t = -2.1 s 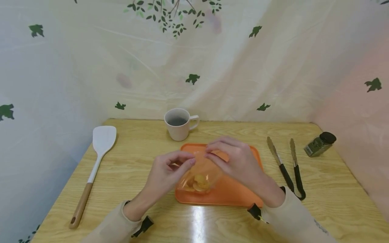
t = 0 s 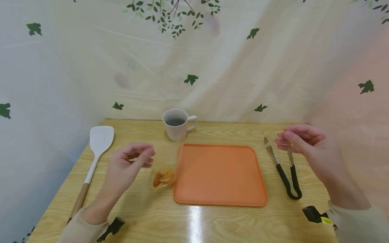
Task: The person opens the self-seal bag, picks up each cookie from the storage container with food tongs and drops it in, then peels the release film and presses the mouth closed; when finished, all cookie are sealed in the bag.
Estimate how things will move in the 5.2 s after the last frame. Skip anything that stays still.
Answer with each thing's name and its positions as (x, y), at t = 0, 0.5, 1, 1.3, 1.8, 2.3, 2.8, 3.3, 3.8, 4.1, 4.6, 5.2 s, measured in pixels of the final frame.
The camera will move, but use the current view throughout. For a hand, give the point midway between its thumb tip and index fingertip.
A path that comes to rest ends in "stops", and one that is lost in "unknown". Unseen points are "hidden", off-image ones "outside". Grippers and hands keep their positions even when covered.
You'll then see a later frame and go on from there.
clear self-seal bag of cookies: (164, 167) (155, 171) (154, 173) (154, 174) (154, 174) (155, 173) (158, 167) (190, 165) (205, 168) (210, 169) (210, 177) (210, 170)
thin clear release film strip: hidden (299, 181) (282, 202) (278, 196) (276, 192) (279, 196) stops
left hand: (153, 150) (143, 153) (140, 155) (141, 156) (143, 156) (143, 155) (148, 149) (182, 145) (197, 153) (188, 153) (189, 161) (192, 156)
right hand: (284, 135) (289, 161) (273, 178) (271, 176) (272, 168) (272, 162) (265, 155) (232, 144) (227, 153) (232, 156) (230, 166) (230, 157)

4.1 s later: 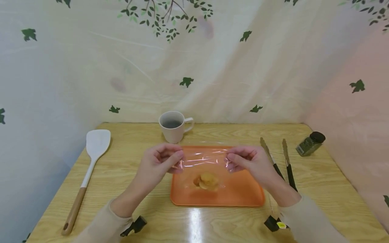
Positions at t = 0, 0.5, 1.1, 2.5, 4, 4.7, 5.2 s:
clear self-seal bag of cookies: (205, 169) (207, 178) (206, 171) (205, 176) (206, 180) (202, 176) (201, 174)
left hand: (183, 154) (185, 162) (189, 157) (184, 160) (191, 165) (185, 159) (182, 163)
right hand: (228, 157) (226, 166) (225, 157) (228, 163) (200, 174) (227, 166) (224, 162)

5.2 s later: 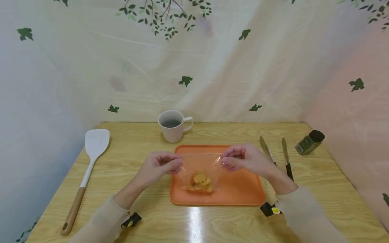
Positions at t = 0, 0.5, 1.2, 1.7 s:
clear self-seal bag of cookies: (201, 173) (165, 190) (144, 190) (144, 184)
left hand: (182, 162) (145, 175) (128, 171) (136, 164)
right hand: (224, 161) (193, 173) (165, 168) (166, 161)

